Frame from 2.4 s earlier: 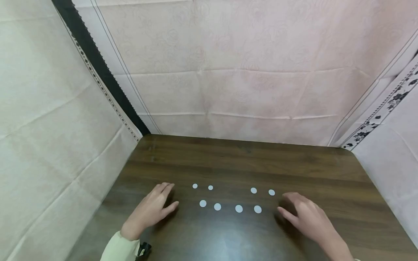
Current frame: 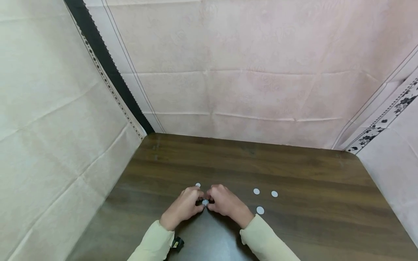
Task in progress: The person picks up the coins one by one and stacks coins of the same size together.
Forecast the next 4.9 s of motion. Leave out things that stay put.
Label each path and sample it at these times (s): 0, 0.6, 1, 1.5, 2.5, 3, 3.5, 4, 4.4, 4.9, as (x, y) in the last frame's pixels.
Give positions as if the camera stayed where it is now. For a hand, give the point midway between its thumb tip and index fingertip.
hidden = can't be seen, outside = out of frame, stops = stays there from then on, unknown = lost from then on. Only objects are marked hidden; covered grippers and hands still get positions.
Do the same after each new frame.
large silver coin: (205, 202) (205, 206) (207, 212) (210, 219) (217, 222) stops
large silver coin: (220, 206) (220, 206) (220, 206) (220, 206) (220, 206) (220, 207) (220, 208) (221, 209) (222, 213) (221, 217)
left hand: (203, 204) (202, 208) (204, 214) (208, 222) (213, 224) stops
right hand: (207, 204) (208, 209) (210, 215) (215, 222) (222, 215) (221, 208) (223, 208) (223, 212) (224, 215) (223, 219)

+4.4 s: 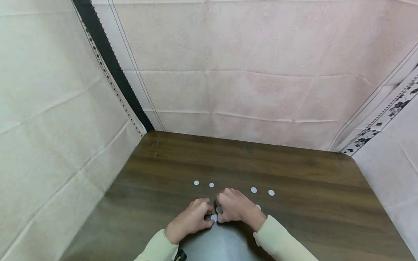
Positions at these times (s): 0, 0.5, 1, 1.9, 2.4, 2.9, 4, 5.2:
large silver coin: (219, 210) (219, 214) (217, 216) stops
left hand: (211, 220) (211, 220) (210, 220) (208, 220) (209, 220) (207, 220) (204, 211) (196, 184)
right hand: (222, 212) (221, 216) (220, 219) stops

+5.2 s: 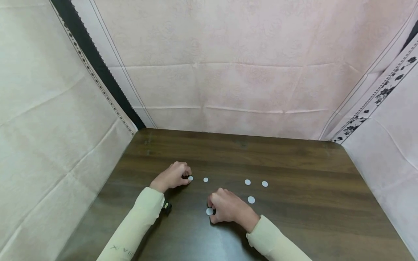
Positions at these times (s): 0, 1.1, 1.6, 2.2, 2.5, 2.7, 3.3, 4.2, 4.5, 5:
small silver coin: (191, 178) (190, 181) (191, 193) (191, 205) (191, 208) stops
left hand: (189, 180) (188, 183) (188, 194) (188, 206) (188, 210) stops
right hand: (211, 214) (212, 214) (212, 214) (211, 214) (211, 214) (210, 213) (208, 186) stops

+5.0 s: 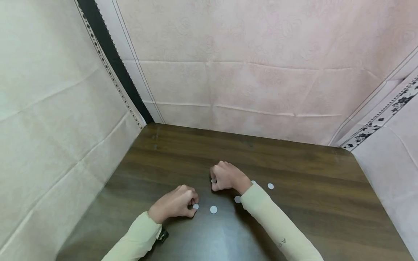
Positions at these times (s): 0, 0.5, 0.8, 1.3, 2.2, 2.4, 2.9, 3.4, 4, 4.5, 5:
small silver coin: (213, 181) (213, 187) (211, 191) (207, 198) (198, 206) stops
right hand: (214, 183) (213, 187) (211, 191) (208, 199) (203, 208) (202, 208) (202, 206) (201, 207) (200, 207) (203, 203) (226, 191)

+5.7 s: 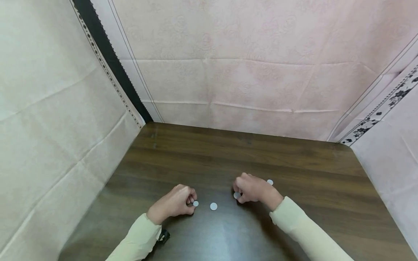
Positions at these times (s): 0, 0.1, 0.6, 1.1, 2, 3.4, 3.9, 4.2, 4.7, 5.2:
large silver coin: (237, 196) (237, 195) (236, 194) (234, 201) (230, 207) stops
left hand: (192, 205) (192, 205) (192, 205) (192, 205) (190, 201) (225, 209) (227, 209) stops
right hand: (240, 196) (241, 195) (239, 195) (238, 202) (235, 208) (233, 209) (242, 203) (254, 198) (257, 200) (259, 199)

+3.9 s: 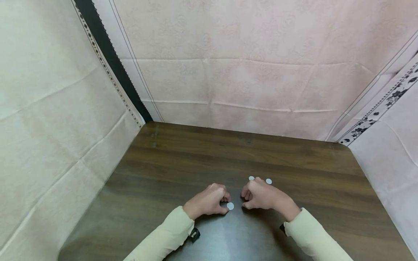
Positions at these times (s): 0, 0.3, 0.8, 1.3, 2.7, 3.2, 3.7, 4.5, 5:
large silver coin: hidden (254, 196) (255, 196) (254, 196) (236, 206) (232, 205) stops
right hand: (242, 202) (253, 197) (257, 198) (258, 197) (241, 207) (235, 208) stops

